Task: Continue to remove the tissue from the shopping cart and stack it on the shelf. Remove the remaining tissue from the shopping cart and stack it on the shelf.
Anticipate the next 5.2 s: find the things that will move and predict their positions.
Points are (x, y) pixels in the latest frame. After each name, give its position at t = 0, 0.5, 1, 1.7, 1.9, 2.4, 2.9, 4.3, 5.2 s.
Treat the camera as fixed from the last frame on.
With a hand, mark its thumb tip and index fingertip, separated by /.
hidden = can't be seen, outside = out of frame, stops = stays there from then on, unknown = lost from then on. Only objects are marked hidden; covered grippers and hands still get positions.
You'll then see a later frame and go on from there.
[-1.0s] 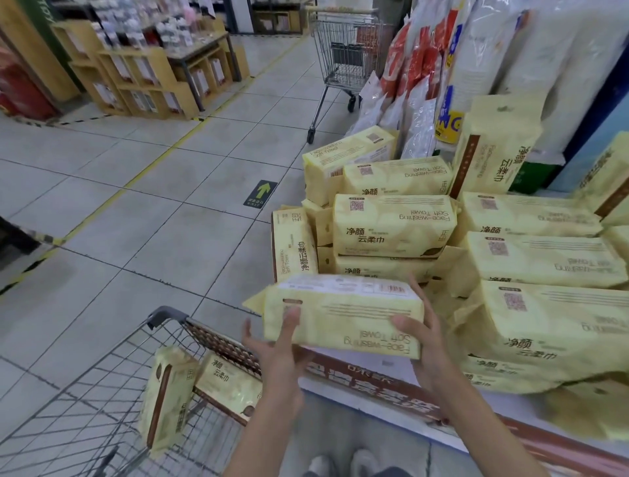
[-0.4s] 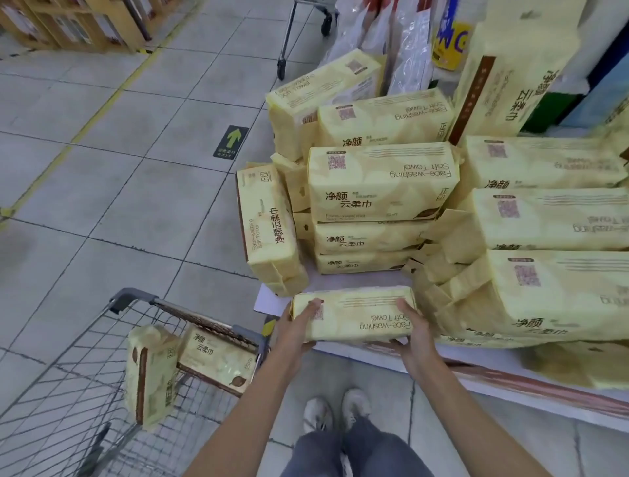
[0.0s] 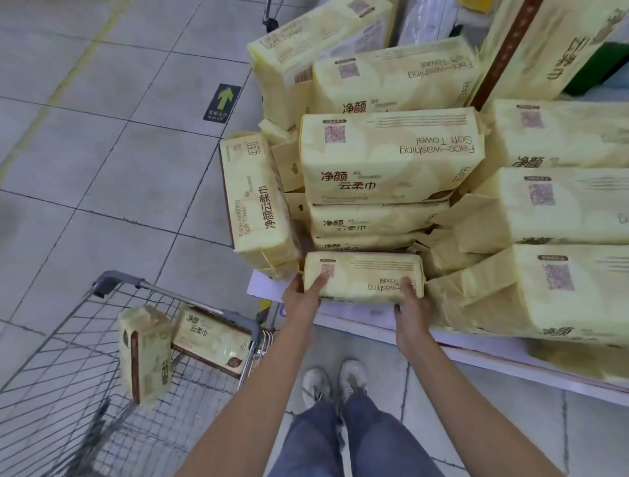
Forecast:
yellow tissue pack: (211, 340) (211, 340) (211, 340) (211, 340) (211, 340) (218, 343) (221, 342) (210, 344) (379, 250)
yellow tissue pack: (145, 354) (145, 354) (145, 354) (145, 354) (145, 354) (148, 345) (151, 353) (18, 469) (207, 349)
left hand: (325, 275)/(317, 270) (315, 290)/(301, 285) (231, 441)/(216, 428) (92, 410)/(83, 408) (94, 380)/(87, 377) (139, 350)/(128, 342) (147, 373)/(146, 347) outside/(28, 401) (206, 337)/(192, 298)
right hand: (399, 277)/(401, 277) (384, 283)/(392, 284) (299, 375)/(295, 361) (169, 363)/(177, 339) (188, 352)/(198, 328) (205, 358)/(223, 330) (201, 365)/(216, 339) (193, 402)/(206, 333) (369, 278)/(349, 203)

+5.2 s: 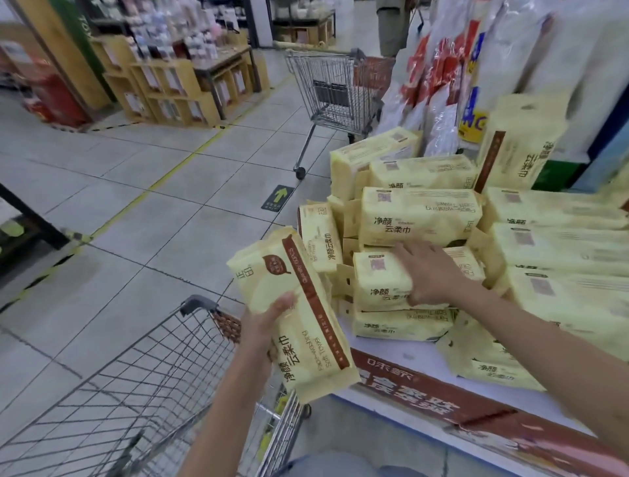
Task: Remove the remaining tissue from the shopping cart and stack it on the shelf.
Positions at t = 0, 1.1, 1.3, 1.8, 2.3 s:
yellow tissue pack: (413, 278) (423, 300) stops
yellow tissue pack: (295, 313) (356, 241) (371, 233) (413, 250) (418, 260)
left hand: (302, 295)/(285, 285) (389, 257)/(347, 199) (412, 250)/(375, 185) (362, 243)/(360, 247) (373, 253)/(362, 256)
right hand: (405, 301)/(391, 245) (392, 178)/(396, 197) (409, 193)/(422, 202) (458, 235)/(469, 234) (471, 243)/(477, 247)

